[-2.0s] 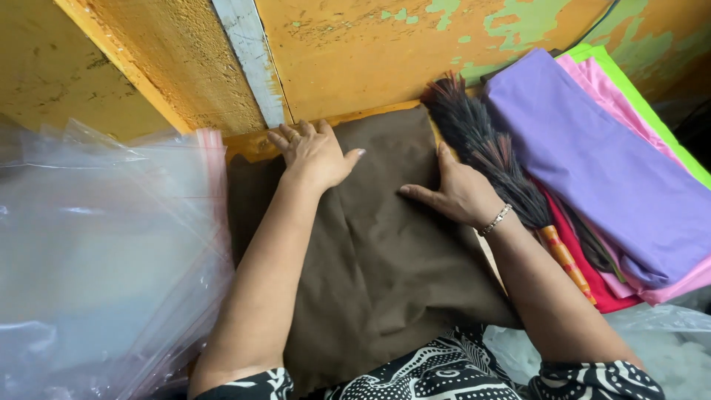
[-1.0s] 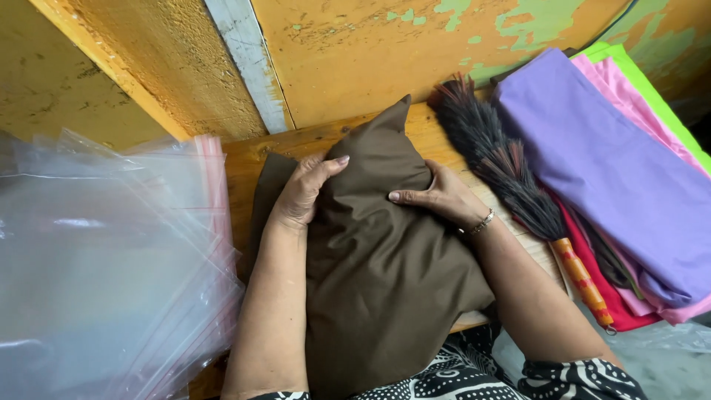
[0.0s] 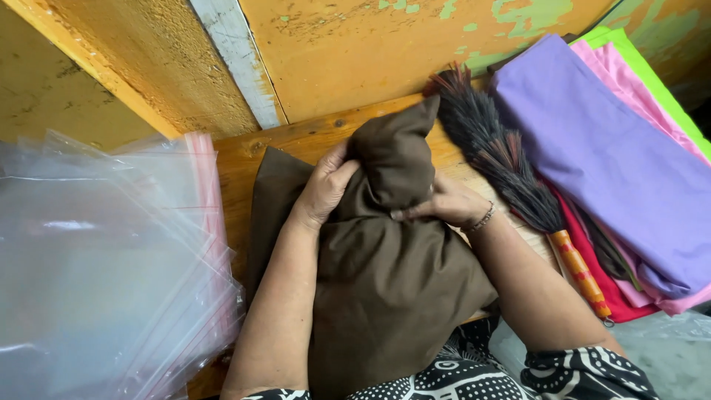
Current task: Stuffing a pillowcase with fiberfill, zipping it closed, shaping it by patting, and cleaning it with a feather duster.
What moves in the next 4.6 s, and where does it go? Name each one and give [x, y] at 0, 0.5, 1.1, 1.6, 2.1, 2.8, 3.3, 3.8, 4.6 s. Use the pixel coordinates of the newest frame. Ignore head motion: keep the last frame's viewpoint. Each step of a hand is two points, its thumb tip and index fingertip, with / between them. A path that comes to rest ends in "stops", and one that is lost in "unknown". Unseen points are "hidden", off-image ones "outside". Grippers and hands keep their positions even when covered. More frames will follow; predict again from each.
feather duster with orange handle: [524, 192] [524, 192] [524, 192] [524, 192] [524, 192] [524, 192] [524, 192] [524, 192] [552, 176]
left hand: [364, 163]/[373, 134] [378, 174]/[387, 169] [389, 155]/[394, 132] [390, 153]/[396, 127] [401, 175]/[409, 157] [414, 182]/[409, 141] [390, 151]/[369, 121] [354, 194]/[325, 157] [365, 180]/[347, 145]
right hand: [397, 221]/[390, 171] [411, 194]/[413, 167] [396, 197]/[402, 164] [405, 187]/[405, 164] [405, 171]/[410, 156] [416, 171]/[427, 168] [425, 160]/[432, 143] [401, 203]/[401, 166] [542, 179]/[545, 156]

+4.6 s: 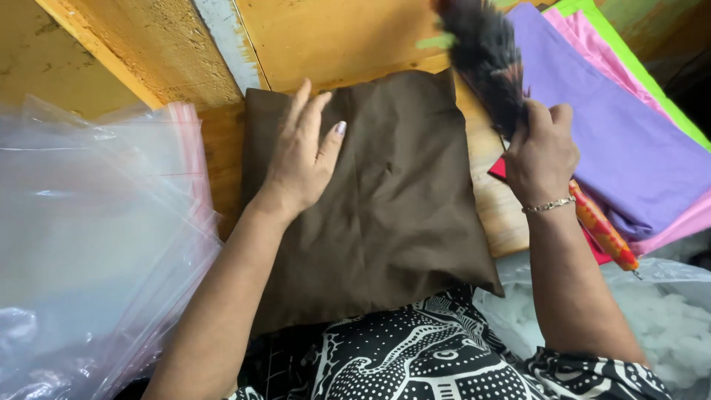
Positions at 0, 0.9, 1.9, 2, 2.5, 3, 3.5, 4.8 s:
brown stuffed pillow: [367, 200] [374, 194] [371, 204] [372, 200] [385, 209] [382, 197] [386, 193] [368, 189]
feather duster with orange handle: [524, 131] [432, 195] [507, 192] [495, 193] [475, 98] [487, 178] [468, 185] [418, 177]
left hand: [346, 132]/[329, 101] [363, 175]/[335, 141] [330, 147]/[294, 113] [330, 150]/[294, 120] [311, 203]/[292, 206] [341, 168]/[316, 145] [331, 174]/[309, 167] [306, 173]/[274, 165]
right hand: [515, 136]/[518, 113] [443, 188]/[421, 171] [484, 198]/[515, 153] [489, 207]/[505, 170] [464, 124]/[478, 88] [493, 188]/[474, 167] [480, 194]/[460, 171] [421, 187]/[402, 153]

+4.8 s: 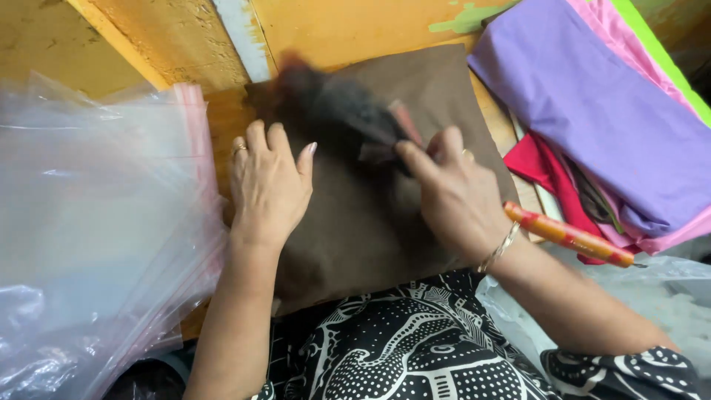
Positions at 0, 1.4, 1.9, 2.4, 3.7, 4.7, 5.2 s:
brown stuffed pillow: [375, 178] [384, 172] [390, 182] [391, 176] [395, 176] [391, 182] [394, 184]
feather duster with orange handle: [428, 167] [494, 192] [438, 80] [521, 165] [538, 145] [499, 90] [414, 207]
left hand: [313, 159]/[280, 150] [329, 159]/[312, 156] [397, 218]/[371, 197] [376, 179]/[345, 143] [370, 164]/[340, 135] [303, 129]/[292, 133] [322, 137]/[302, 128]
right hand: [431, 176]/[412, 141] [499, 212]/[495, 167] [442, 92]/[443, 53] [525, 169]/[509, 149] [522, 148]/[507, 118] [512, 110]/[500, 77] [431, 213]/[404, 172]

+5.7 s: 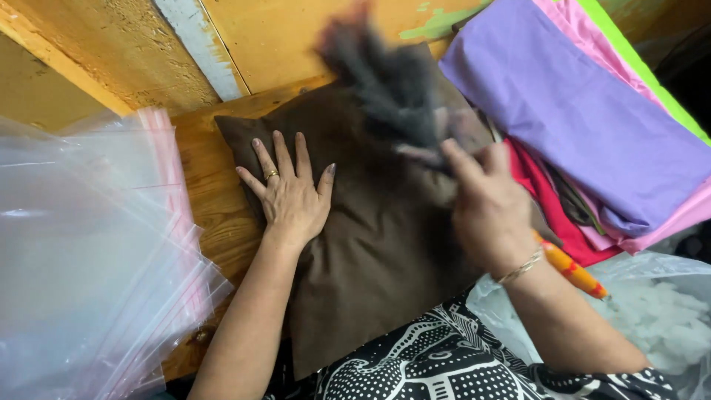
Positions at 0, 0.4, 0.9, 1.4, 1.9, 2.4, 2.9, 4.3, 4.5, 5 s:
brown stuffed pillow: [378, 198] [380, 195] [379, 204] [381, 205] [375, 213] [361, 207] [375, 196] [398, 198] [393, 201] [368, 194]
feather duster with orange handle: [455, 164] [515, 136] [475, 135] [503, 171] [451, 187] [430, 135] [511, 137] [495, 182] [479, 149] [376, 167]
left hand: [329, 170]/[299, 142] [292, 168]/[270, 166] [267, 183]/[249, 192] [268, 199]/[260, 197] [289, 168]/[277, 147] [277, 176]/[256, 164] [327, 194]/[302, 162] [305, 161]/[277, 161] [288, 166]/[268, 170] [293, 185]/[270, 186]
right hand: [464, 188]/[443, 153] [496, 136]/[478, 117] [470, 141]/[448, 124] [504, 179]/[488, 160] [457, 203]/[463, 162] [409, 152]/[408, 115] [492, 141]/[476, 121] [475, 188]/[501, 150] [492, 170]/[485, 144] [379, 179]/[370, 151]

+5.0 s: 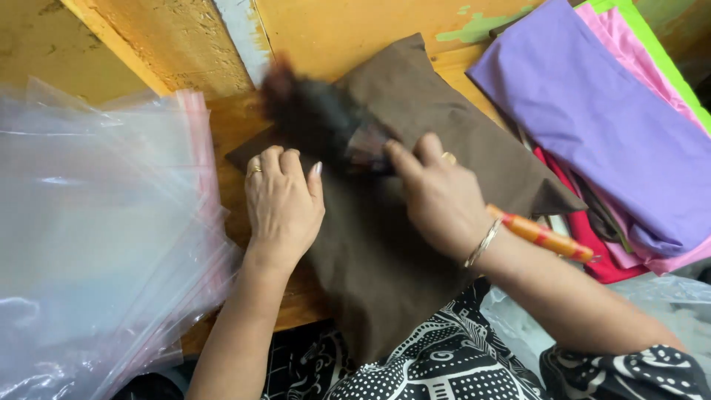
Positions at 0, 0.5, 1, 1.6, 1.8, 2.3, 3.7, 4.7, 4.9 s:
brown stuffed pillow: [394, 191] [399, 196] [414, 207] [405, 207] [389, 215] [407, 208] [428, 105] [392, 250] [395, 191]
feather duster with orange handle: [405, 164] [485, 138] [555, 164] [486, 119] [475, 153] [554, 156] [666, 72] [426, 148] [475, 71]
left hand: [322, 177]/[299, 176] [346, 185]/[319, 150] [353, 185]/[324, 197] [338, 211]/[322, 209] [346, 196]/[318, 182] [355, 180]/[326, 143] [289, 86]/[273, 63] [322, 182]/[307, 135] [305, 146]/[280, 109]
right hand: [408, 177]/[401, 149] [492, 156]/[475, 128] [534, 176]/[551, 153] [494, 143]/[489, 109] [454, 159]/[455, 128] [537, 162]/[532, 141] [636, 110]/[650, 106] [436, 165]/[430, 154] [478, 101]/[474, 76]

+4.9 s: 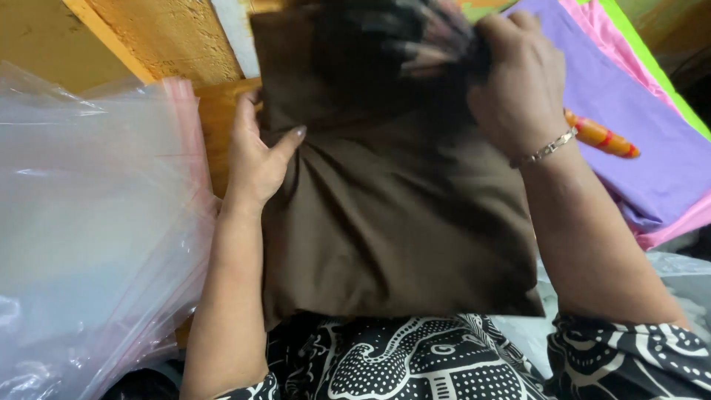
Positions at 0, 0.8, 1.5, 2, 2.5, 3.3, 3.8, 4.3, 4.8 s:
brown stuffed pillow: [394, 178] [396, 172] [392, 180] [361, 154] [379, 151] [379, 156] [381, 189] [383, 178] [378, 177]
feather duster with orange handle: [472, 58] [556, 144] [507, 123] [463, 178] [437, 193] [394, 180] [479, 139] [531, 154] [523, 142]
left hand: [304, 132]/[278, 95] [401, 218]/[385, 168] [381, 210]/[367, 181] [346, 195]/[366, 175] [346, 188]/[330, 164] [382, 202]/[350, 183] [363, 135]/[338, 121] [363, 143]/[331, 112] [363, 144]/[311, 108]
right hand: [475, 87]/[471, 63] [545, 145]/[532, 122] [505, 123]/[507, 103] [465, 200]/[465, 177] [444, 206]/[429, 173] [397, 171]/[381, 148] [482, 151]/[466, 112] [520, 151]/[507, 117] [515, 131]/[496, 110]

